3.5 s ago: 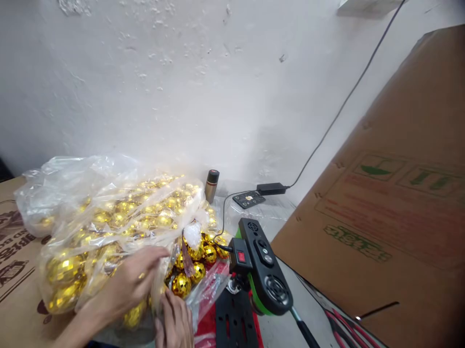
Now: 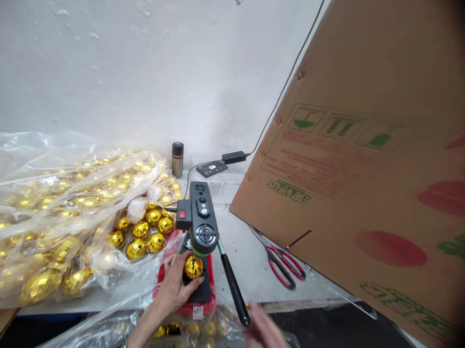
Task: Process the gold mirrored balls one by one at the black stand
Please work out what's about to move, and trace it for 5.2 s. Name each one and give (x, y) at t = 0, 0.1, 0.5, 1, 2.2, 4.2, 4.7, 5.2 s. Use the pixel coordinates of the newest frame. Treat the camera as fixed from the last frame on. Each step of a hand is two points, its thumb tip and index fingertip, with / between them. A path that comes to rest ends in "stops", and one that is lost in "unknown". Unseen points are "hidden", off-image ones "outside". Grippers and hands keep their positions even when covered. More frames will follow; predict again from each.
gold mirrored ball: (156, 243) (156, 243) (156, 243) (156, 243) (156, 243) (151, 236) (183, 263) (192, 264)
black-handled drill press lever: (235, 288) (235, 288) (225, 292) (225, 289) (220, 293) (234, 279) stops
left hand: (195, 276)/(192, 255) (196, 278)/(193, 256) (198, 278)/(195, 258) (199, 281)/(196, 257) (200, 275)/(196, 253) (160, 241)/(159, 227) (188, 265)/(183, 251) (194, 274)/(193, 254)

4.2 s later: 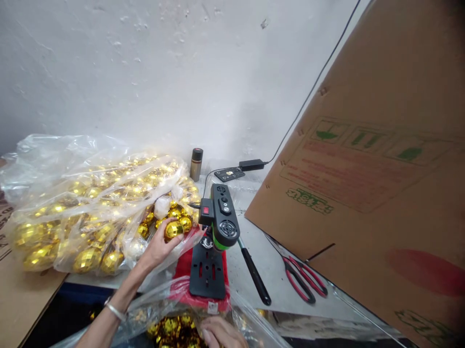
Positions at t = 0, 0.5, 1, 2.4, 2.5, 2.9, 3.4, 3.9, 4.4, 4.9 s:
gold mirrored ball: (173, 231) (199, 261) (207, 264) (211, 266) (211, 266) (212, 267) (203, 306) hidden hidden hidden
gold mirrored ball: (159, 242) (159, 242) (159, 242) (159, 242) (159, 242) (159, 242) (159, 242) (159, 242) (165, 233) (197, 259)
black-handled drill press lever: (255, 276) (255, 276) (255, 276) (245, 291) (245, 292) (236, 290) (254, 277) stops
left hand: (181, 236)/(179, 223) (204, 262)/(199, 250) (208, 274)/(208, 254) (212, 276)/(213, 257) (212, 276)/(213, 257) (214, 274)/(213, 256) (197, 311)/(203, 293) (199, 329)/(205, 319) (170, 239)/(170, 225) (203, 257)/(198, 249)

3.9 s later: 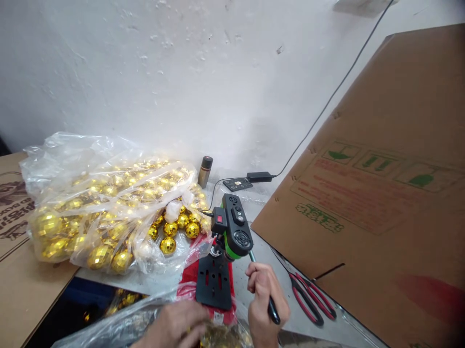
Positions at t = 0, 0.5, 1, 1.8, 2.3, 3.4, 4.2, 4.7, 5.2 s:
gold mirrored ball: (168, 246) (172, 237) (204, 266) (215, 274) (216, 276) (215, 274) hidden hidden hidden
gold mirrored ball: (171, 228) (171, 228) (171, 228) (171, 228) (171, 228) (171, 228) (169, 231) (185, 247) (211, 268)
black-handled drill press lever: (265, 293) (263, 292) (265, 290) (257, 305) (256, 304) (245, 302) (259, 291) (266, 285) (264, 289)
left hand: (203, 340)/(208, 330) (176, 244)/(176, 229) (209, 265)/(203, 256) (215, 286)/(216, 269) (215, 288)/(217, 270) (216, 285)/(216, 264) (175, 243)/(175, 232) (187, 240)/(184, 237) (212, 276)/(207, 256)
right hand: (260, 272)/(250, 293) (261, 273)/(249, 295) (259, 268)/(249, 284) (254, 285)/(242, 298) (252, 289)/(238, 300) (246, 289)/(232, 296) (256, 274)/(242, 286) (261, 264)/(250, 285) (260, 267)/(250, 285)

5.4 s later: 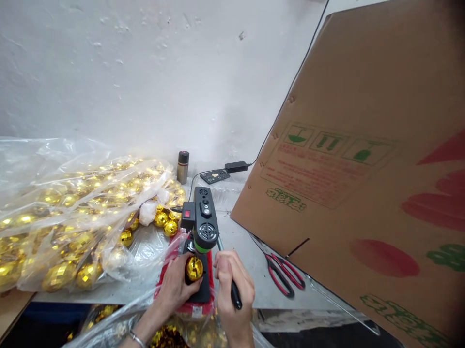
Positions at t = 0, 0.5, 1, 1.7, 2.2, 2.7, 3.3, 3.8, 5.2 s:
gold mirrored ball: (194, 269) (194, 269) (194, 269) (196, 267) (185, 302) hidden hidden hidden hidden
gold mirrored ball: (171, 228) (171, 228) (171, 228) (171, 228) (171, 228) (170, 226) (188, 267) (194, 270) (196, 270)
black-handled drill press lever: (231, 280) (225, 292) (225, 292) (220, 290) (230, 280) (229, 282) (230, 284) (231, 290) (227, 294)
left hand: (197, 276)/(193, 255) (198, 280)/(196, 262) (198, 279)/(197, 260) (198, 278)/(197, 259) (187, 288)/(182, 255) (177, 228)/(171, 221) (191, 273)/(186, 257) (199, 277)/(197, 260) (199, 280)/(198, 263)
right hand: (223, 259)/(212, 275) (222, 278)/(208, 290) (220, 279)/(207, 287) (218, 282)/(206, 291) (225, 255)/(214, 277) (224, 261)/(213, 283) (224, 262)/(211, 276) (223, 265)/(210, 284) (222, 279)/(210, 291)

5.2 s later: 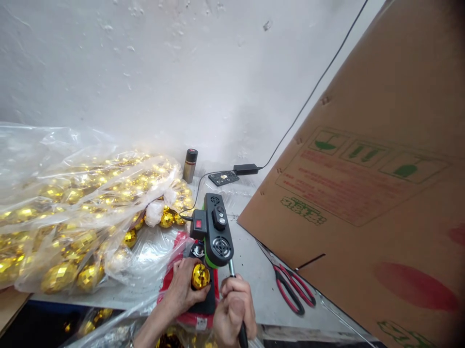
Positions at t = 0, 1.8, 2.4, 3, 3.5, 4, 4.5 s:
gold mirrored ball: (166, 219) hidden (191, 267) (197, 274) (200, 276) stops
black-handled drill press lever: (239, 314) (247, 303) (249, 307) (252, 308) (250, 315) (239, 315) (239, 311)
right hand: (233, 296)/(219, 308) (239, 277)/(229, 301) (240, 280)/(227, 298) (243, 276)/(227, 293) (240, 282)/(225, 299) (234, 296)/(219, 312) (237, 295)/(220, 313)

